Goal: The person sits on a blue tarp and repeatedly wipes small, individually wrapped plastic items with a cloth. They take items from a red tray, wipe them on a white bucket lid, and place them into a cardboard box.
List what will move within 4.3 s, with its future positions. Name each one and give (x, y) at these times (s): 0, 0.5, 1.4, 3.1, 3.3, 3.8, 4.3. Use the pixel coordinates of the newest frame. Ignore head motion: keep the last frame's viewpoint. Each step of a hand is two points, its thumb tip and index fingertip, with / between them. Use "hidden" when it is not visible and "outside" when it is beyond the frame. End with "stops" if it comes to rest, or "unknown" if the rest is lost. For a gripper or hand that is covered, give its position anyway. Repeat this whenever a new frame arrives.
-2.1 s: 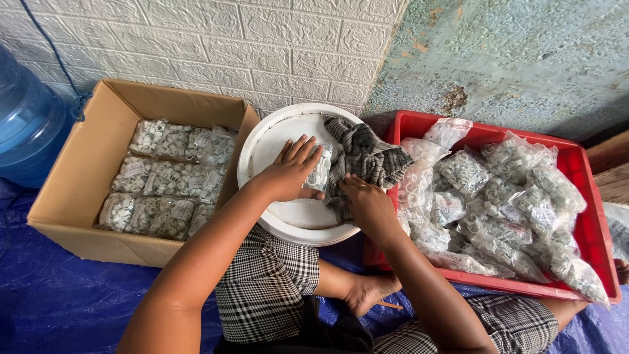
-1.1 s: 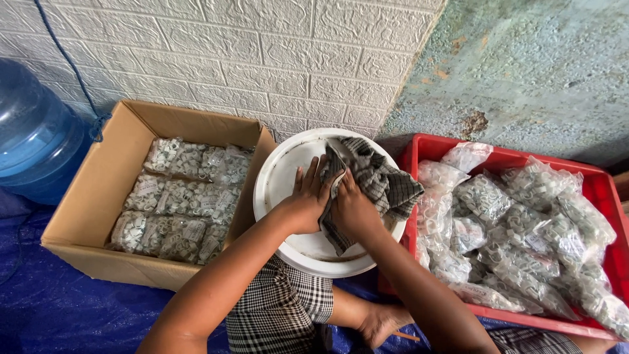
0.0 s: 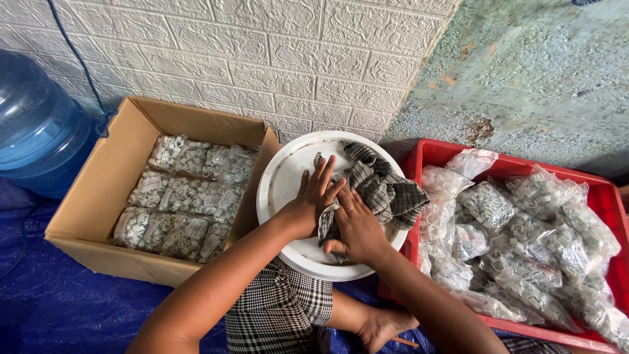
grey checkered cloth: (374, 193) (374, 196) (372, 195) (371, 201) (368, 200) (384, 190) (384, 185)
left hand: (323, 214)/(344, 175) (325, 210)/(344, 173) (321, 203)/(337, 181) (317, 182)/(325, 166) (319, 178)/(330, 163) (341, 234)/(338, 171) (346, 221)/(336, 170)
right hand: (321, 257)/(335, 207) (320, 258)/(335, 200) (315, 216)/(319, 190) (325, 241)/(308, 231) (324, 252)/(317, 237) (331, 199)/(320, 187) (325, 182)/(320, 172)

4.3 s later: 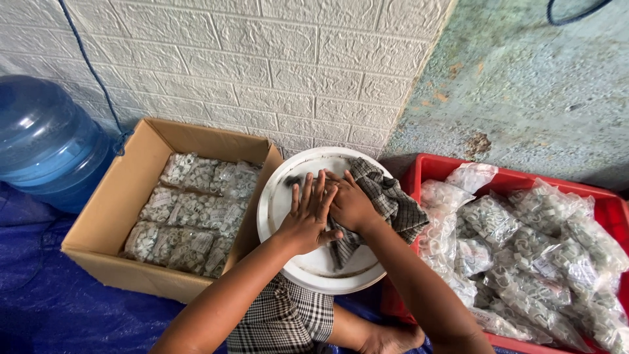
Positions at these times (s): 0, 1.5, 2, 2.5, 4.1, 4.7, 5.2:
grey checkered cloth: (381, 200) (378, 212) (382, 210) (380, 205) (380, 211) stops
left hand: (345, 235)/(334, 185) (347, 239)/(335, 192) (346, 253)/(334, 188) (350, 251)/(332, 183) (350, 229)/(335, 178) (344, 218)/(329, 178) (297, 187)/(316, 176)
right hand: (324, 196)/(320, 187) (336, 236)/(334, 210) (334, 213)/(324, 199) (332, 210)/(323, 191) (339, 224)/(334, 199) (335, 217)/(335, 189) (306, 242)/(333, 206)

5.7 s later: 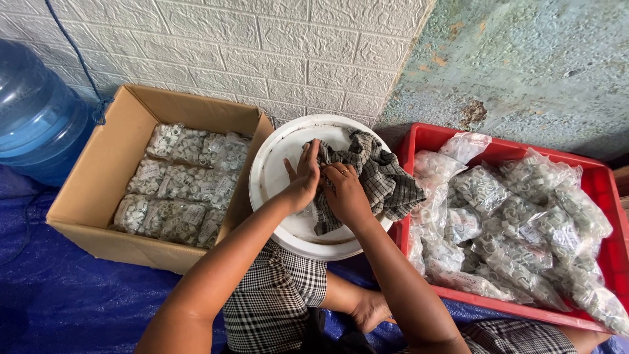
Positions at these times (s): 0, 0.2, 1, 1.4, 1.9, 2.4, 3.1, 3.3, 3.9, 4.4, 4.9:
grey checkered cloth: (370, 181) (373, 180) (371, 176) (377, 176) (387, 178) stops
clear bag of small plastic clips: hidden hidden hidden (330, 181) (329, 186) (322, 198) (325, 202) (326, 194) (335, 168) (328, 175) (329, 180)
left hand: (316, 161)/(315, 140) (332, 175)/(308, 140) (332, 168)/(319, 149) (334, 171)/(322, 149) (326, 176)/(324, 151) (299, 186)/(325, 176) (315, 207)/(327, 179) (311, 200)/(330, 167) (329, 167)/(337, 156) (331, 156)/(319, 126) (338, 181)/(334, 149)
right hand: (323, 178)/(321, 172) (321, 181)/(314, 165) (337, 179)/(339, 160) (346, 179)/(349, 159) (348, 189)/(345, 159) (357, 196)/(327, 182) (343, 199)/(327, 197) (348, 191)/(330, 187) (350, 183)/(353, 145) (341, 166)/(363, 137) (342, 183)/(337, 150)

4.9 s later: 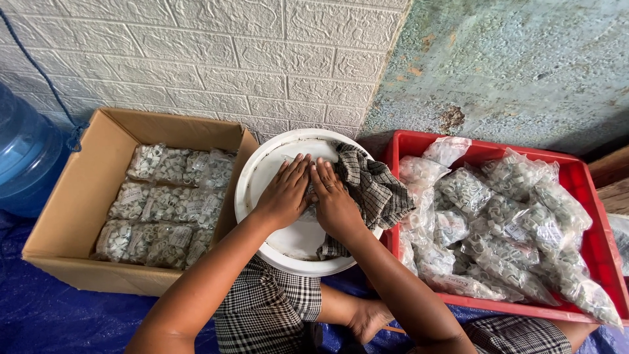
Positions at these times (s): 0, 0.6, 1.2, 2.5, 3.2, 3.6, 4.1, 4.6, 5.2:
grey checkered cloth: (369, 193) (366, 189) (354, 191) (354, 186) (353, 188) (353, 181) (353, 187) (349, 193) (365, 190)
left hand: (318, 196)/(312, 164) (319, 203)/(310, 166) (309, 211)/(292, 163) (300, 213)/(293, 157) (297, 210)/(299, 157) (314, 204)/(299, 160) (310, 183)/(305, 163) (310, 166)/(308, 166) (311, 171)/(308, 166)
right hand: (323, 197)/(314, 165) (339, 184)/(335, 176) (306, 177)/(301, 161) (301, 180)/(308, 183) (315, 196)/(312, 186) (314, 186)/(310, 176) (313, 210)/(307, 192) (301, 225)/(278, 219) (322, 198)/(329, 173)

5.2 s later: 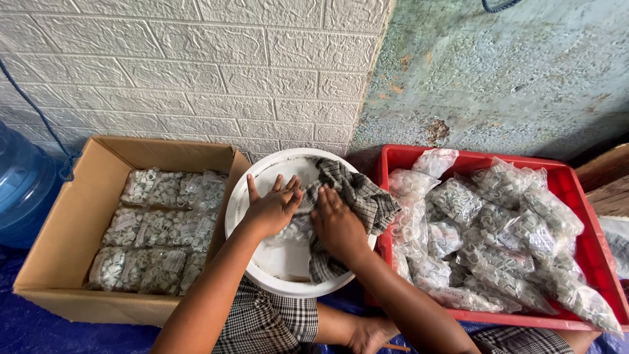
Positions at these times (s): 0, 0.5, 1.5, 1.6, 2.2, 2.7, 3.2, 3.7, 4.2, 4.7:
grey checkered cloth: (354, 204) (348, 198) (347, 193) (345, 194) (345, 197) (346, 200) (343, 204) (335, 206) (341, 197) (343, 192)
left hand: (301, 188)/(299, 182) (324, 222)/(293, 177) (324, 237)/(296, 174) (324, 238)/(297, 175) (324, 240)/(290, 176) (315, 217)/(288, 175) (296, 196)/(297, 183) (296, 188)/(297, 179) (316, 225)/(289, 175) (321, 238)/(295, 176)
right hand: (313, 213)/(319, 188) (306, 191)/(305, 188) (296, 199)/(293, 198) (294, 198)/(291, 198) (306, 197)/(302, 181) (305, 231)/(310, 199) (300, 238)/(301, 214) (293, 247)/(286, 231) (309, 222)/(300, 202) (297, 194)/(292, 191)

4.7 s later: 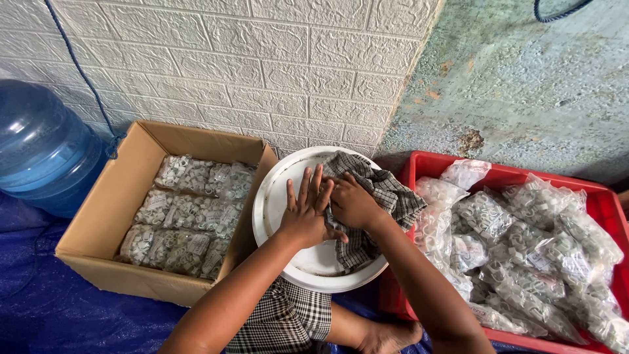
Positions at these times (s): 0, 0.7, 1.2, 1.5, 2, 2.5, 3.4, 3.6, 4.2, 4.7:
grey checkered cloth: (374, 200) (377, 205) (379, 204) (377, 206) (373, 205) (376, 207) (372, 210) (372, 206) (383, 202) (389, 203)
left hand: (347, 242)/(329, 178) (349, 245)/(329, 176) (349, 249)/(327, 178) (339, 248)/(324, 181) (340, 254)/(326, 182) (340, 229)/(327, 186) (334, 221)/(325, 188) (338, 225)/(326, 189) (342, 234)/(325, 189) (345, 239)/(324, 192)
right hand: (328, 197)/(322, 193) (343, 197)/(343, 181) (347, 195)/(345, 181) (333, 212)/(335, 198) (332, 220)/(334, 220) (331, 233)/(343, 204) (290, 290)/(327, 226) (307, 258)/(331, 208) (348, 211)/(356, 197) (344, 211)/(341, 180)

